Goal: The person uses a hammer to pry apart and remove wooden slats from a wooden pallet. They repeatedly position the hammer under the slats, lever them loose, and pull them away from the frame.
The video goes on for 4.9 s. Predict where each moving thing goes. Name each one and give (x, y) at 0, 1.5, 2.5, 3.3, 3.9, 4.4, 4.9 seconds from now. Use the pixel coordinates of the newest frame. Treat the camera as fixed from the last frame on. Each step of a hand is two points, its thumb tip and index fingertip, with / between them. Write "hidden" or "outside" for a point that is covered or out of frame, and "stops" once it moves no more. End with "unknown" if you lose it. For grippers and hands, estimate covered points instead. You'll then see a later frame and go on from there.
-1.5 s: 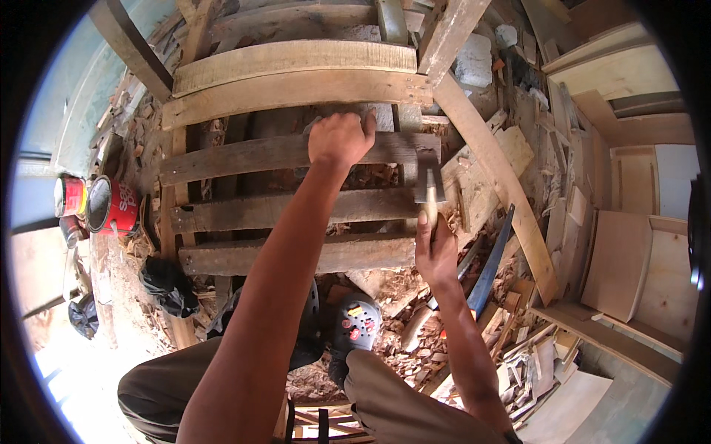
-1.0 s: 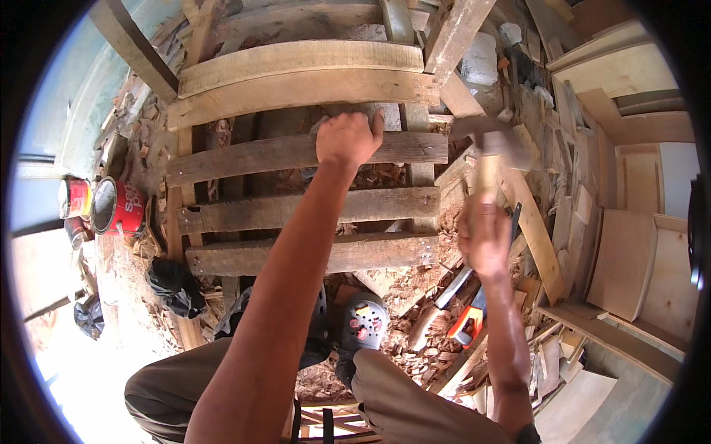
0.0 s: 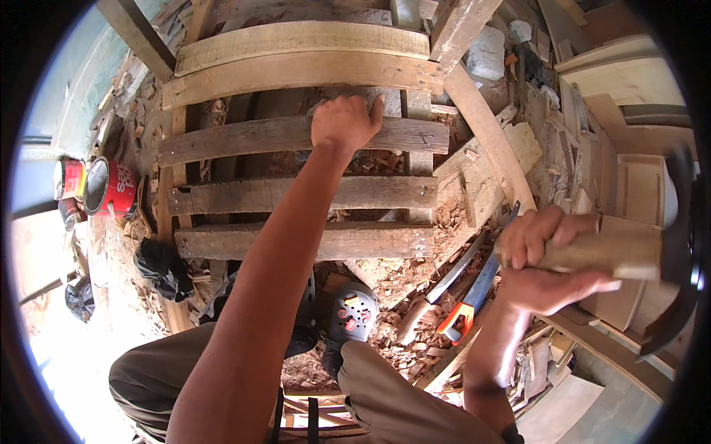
claw hammer with wooden handle: (633, 253) (467, 164) (503, 165) (496, 156) (466, 174) (529, 202) (411, 249)
left hand: (383, 101)/(356, 120) (380, 101)/(355, 118) (381, 101)/(357, 119) (383, 100)/(358, 116) (384, 101)/(362, 119) (388, 99)/(363, 117) (281, 208)/(284, 182)
right hand: (597, 264)/(537, 220) (463, 194)/(439, 218) (494, 207)/(455, 227) (485, 196)/(459, 218) (459, 199)/(445, 230) (484, 212)/(473, 213) (391, 274)/(392, 299)

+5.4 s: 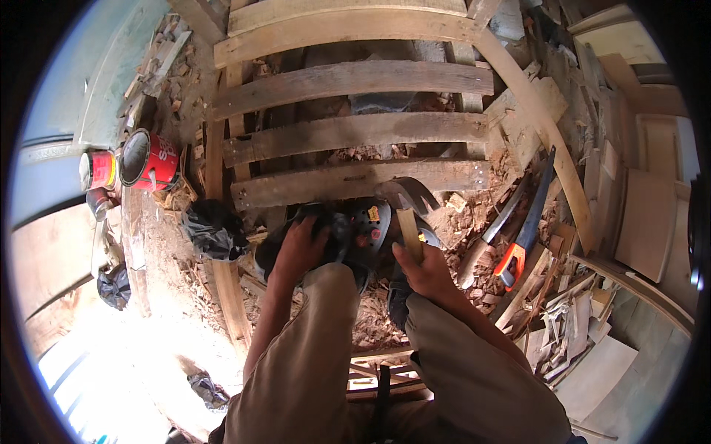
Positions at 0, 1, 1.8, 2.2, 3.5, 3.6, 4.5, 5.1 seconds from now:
claw hammer with wooden handle: (408, 218) (405, 237) (403, 235) (408, 234) (409, 234) (405, 235) (401, 238) (409, 230)
black plastic bag: (300, 244) (306, 258) (302, 262) (291, 247) (295, 246) (294, 247) (293, 253) (295, 255)
left hand: (325, 230)/(319, 224) (320, 263)/(322, 256) (316, 274)/(314, 265) (304, 233)/(301, 224) (323, 250)/(320, 243) (323, 250)/(320, 242) (315, 249)/(309, 234) (250, 191)/(250, 189)
right hand: (396, 249)/(404, 262) (395, 268)/(407, 271) (394, 267)/(406, 267) (399, 267)/(411, 270) (399, 267)/(411, 271) (397, 268)/(409, 271) (393, 267)/(406, 272) (399, 265)/(411, 265)

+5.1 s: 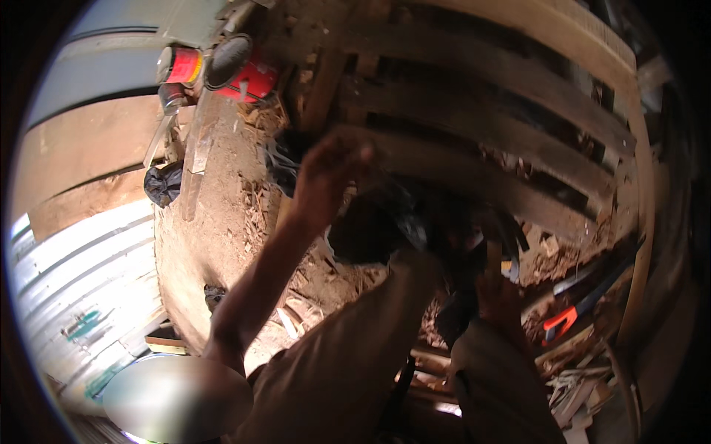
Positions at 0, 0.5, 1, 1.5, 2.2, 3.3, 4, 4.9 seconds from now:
claw hammer with wooden handle: (494, 249) (492, 246) (491, 245) (491, 247) (490, 247) (506, 268) (503, 264) (499, 264)
left hand: (359, 149)/(358, 145) (346, 30)/(343, 32) (345, 34)/(342, 37) (350, 29)/(346, 34) (345, 29)/(342, 30) (344, 67)/(336, 69) (354, 20)/(340, 15) (355, 23)/(346, 23)
right hand: (473, 280)/(480, 283) (472, 275)/(481, 278) (477, 276)/(485, 281) (473, 278)/(482, 278) (472, 278)/(484, 278) (486, 298)/(491, 306) (482, 299)/(490, 305) (480, 298)/(487, 306)

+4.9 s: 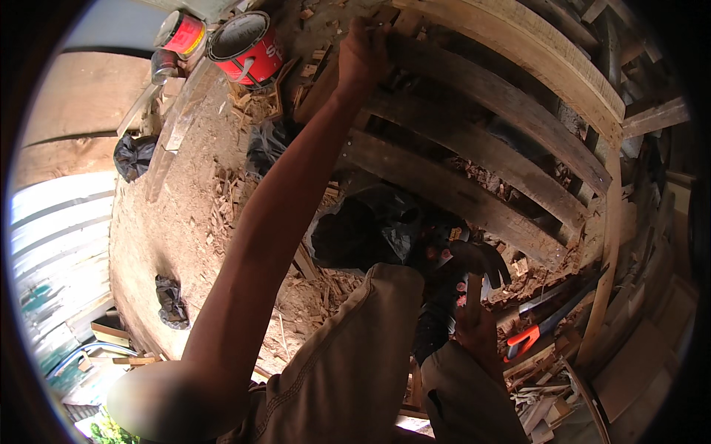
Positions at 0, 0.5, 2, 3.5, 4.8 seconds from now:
claw hammer with wooden handle: (474, 280) (472, 278) (419, 29) (449, 22) (427, 49)
left hand: (386, 28)/(375, 26) (387, 29)/(375, 28) (399, 44)/(390, 37) (370, 29)/(381, 50) (359, 30)/(381, 59)
right hand: (455, 311)/(459, 320) (452, 310)/(456, 318) (412, 56)/(439, 90) (428, 66)/(439, 103) (428, 68)/(447, 104)

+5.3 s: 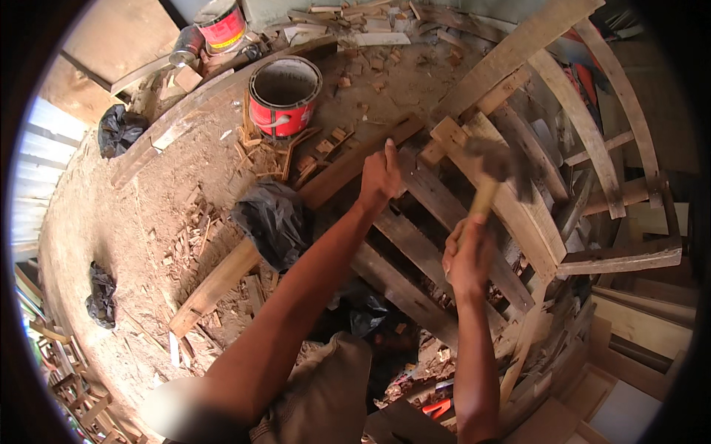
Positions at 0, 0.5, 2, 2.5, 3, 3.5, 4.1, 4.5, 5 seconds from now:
claw hammer with wooden handle: (489, 186) (481, 188) (517, 217) (477, 204) (446, 188) (432, 196) (470, 363) (441, 352) (432, 371)
left hand: (393, 139)/(393, 168) (390, 141)/(397, 158) (387, 144)/(403, 148) (395, 145)/(411, 150) (383, 145)/(398, 145) (385, 145)/(397, 142) (407, 138)/(390, 148) (472, 235)/(470, 208) (490, 224)/(456, 209)
right hand: (477, 213)/(453, 240) (454, 223)/(438, 240) (453, 221)/(438, 231) (449, 222)/(443, 224) (437, 211)/(434, 232) (430, 213)/(428, 228) (464, 381)/(451, 395) (424, 370)/(411, 379) (416, 384)/(402, 393)

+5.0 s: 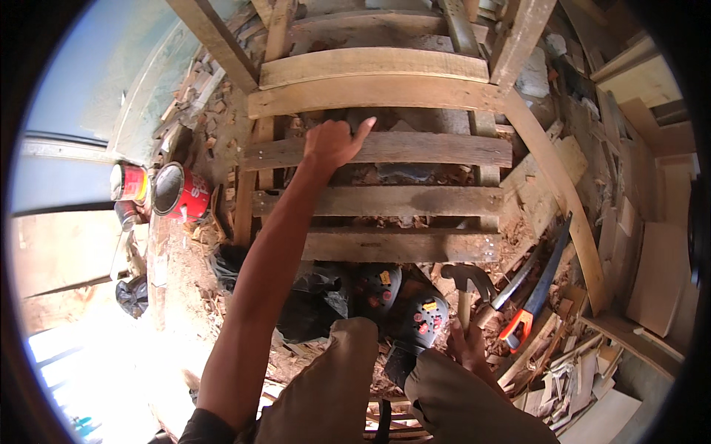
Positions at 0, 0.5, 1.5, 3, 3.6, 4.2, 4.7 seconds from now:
claw hammer with wooden handle: (464, 294) (466, 290) (481, 283) (466, 284) (490, 275) stops
pale rough-sawn wooden slat: (374, 62) (374, 62) (374, 62) (374, 62) (373, 66) (369, 37) (371, 38)
left hand: (372, 121)/(343, 140) (369, 115)/(343, 139) (366, 120)/(337, 140) (377, 196)/(355, 186) (364, 78)/(350, 39) (364, 51)/(347, 21) (368, 46)/(355, 18)
right hand: (453, 320)/(450, 335) (451, 317)/(452, 333) (456, 307)/(459, 319) (453, 307)/(461, 311) (488, 291)/(504, 286) (483, 289)/(496, 281) (485, 291)/(499, 282)

